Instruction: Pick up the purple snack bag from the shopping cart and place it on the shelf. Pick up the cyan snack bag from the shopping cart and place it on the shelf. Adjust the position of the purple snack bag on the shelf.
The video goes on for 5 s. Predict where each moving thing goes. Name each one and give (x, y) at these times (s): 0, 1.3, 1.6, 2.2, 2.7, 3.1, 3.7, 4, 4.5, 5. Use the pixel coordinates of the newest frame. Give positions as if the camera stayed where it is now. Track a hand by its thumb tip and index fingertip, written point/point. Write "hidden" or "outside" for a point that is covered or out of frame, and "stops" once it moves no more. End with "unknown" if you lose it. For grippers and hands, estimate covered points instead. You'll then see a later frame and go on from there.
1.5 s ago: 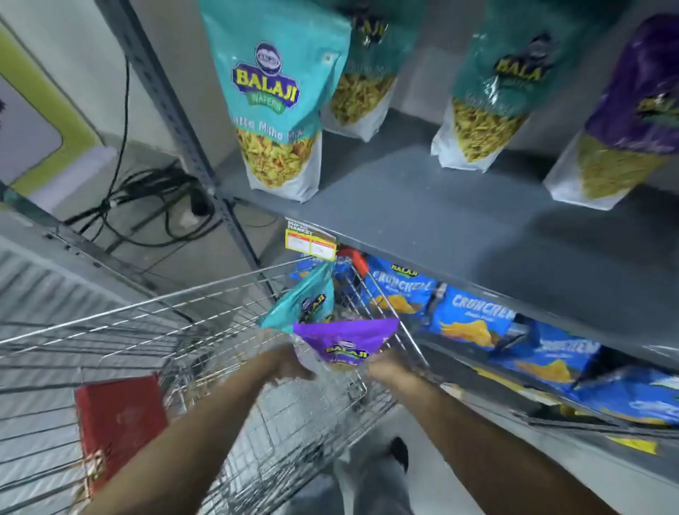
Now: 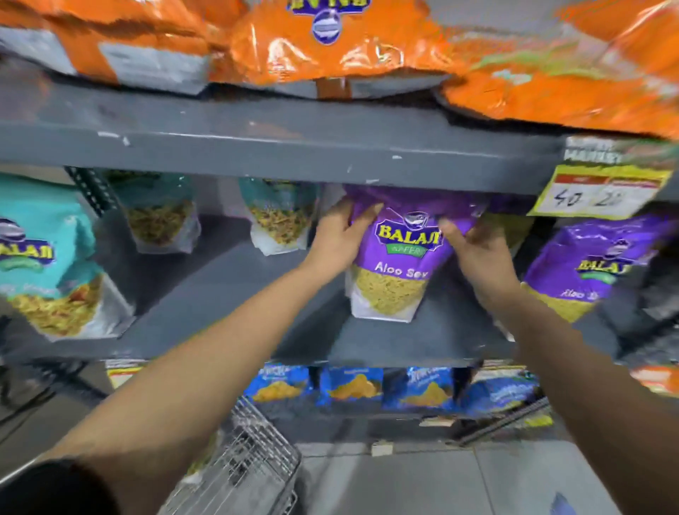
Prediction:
purple Balaji Aloo Sev snack bag: (401, 253) hidden hidden (435, 244) (435, 244) (435, 244) (435, 244) (435, 244) (435, 244) (429, 261)
cyan Balaji Khatta Mitha snack bag: hidden (154, 442) (122, 469) (164, 298) (252, 245) (256, 243) (233, 263) (229, 265) (217, 264) (217, 264)
left hand: (374, 207)/(370, 221) (131, 479)/(129, 469) (77, 473)/(87, 482) (103, 241)/(104, 259) (191, 182)/(195, 180) (228, 247)/(210, 229) (219, 321)/(215, 295) (199, 309)/(167, 291) (387, 315)/(362, 281) (409, 326)/(389, 315)
right hand: (442, 219)/(443, 224) (183, 429)/(186, 405) (168, 440)/(169, 440) (218, 272)/(220, 259) (303, 194)/(306, 189) (286, 269)/(297, 241) (235, 333)/(263, 293) (256, 343)/(284, 283) (427, 314)/(455, 284) (413, 330)/(430, 288)

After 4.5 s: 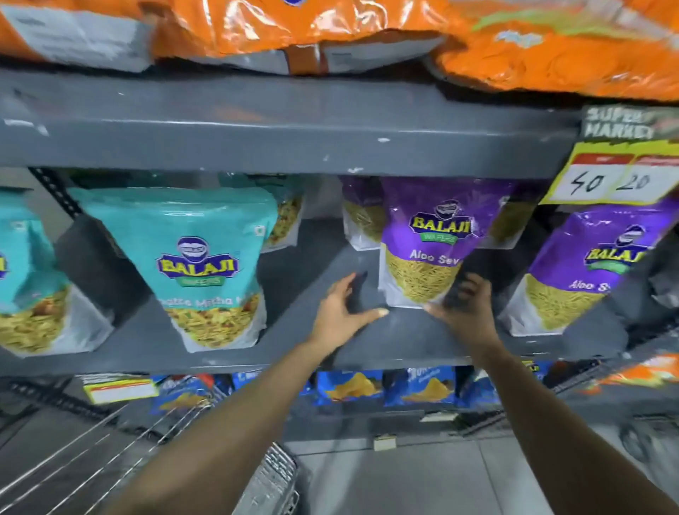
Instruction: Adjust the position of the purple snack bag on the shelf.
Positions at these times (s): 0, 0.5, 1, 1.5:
purple Balaji Aloo Sev snack bag: (435, 240) (426, 256) (426, 263) (430, 264)
left hand: (384, 314)/(357, 278) (408, 326)/(386, 314) (385, 263)/(373, 242) (390, 244)/(377, 221)
right hand: (426, 311)/(455, 278) (412, 329)/(428, 284) (499, 240)/(476, 231) (485, 231)/(489, 221)

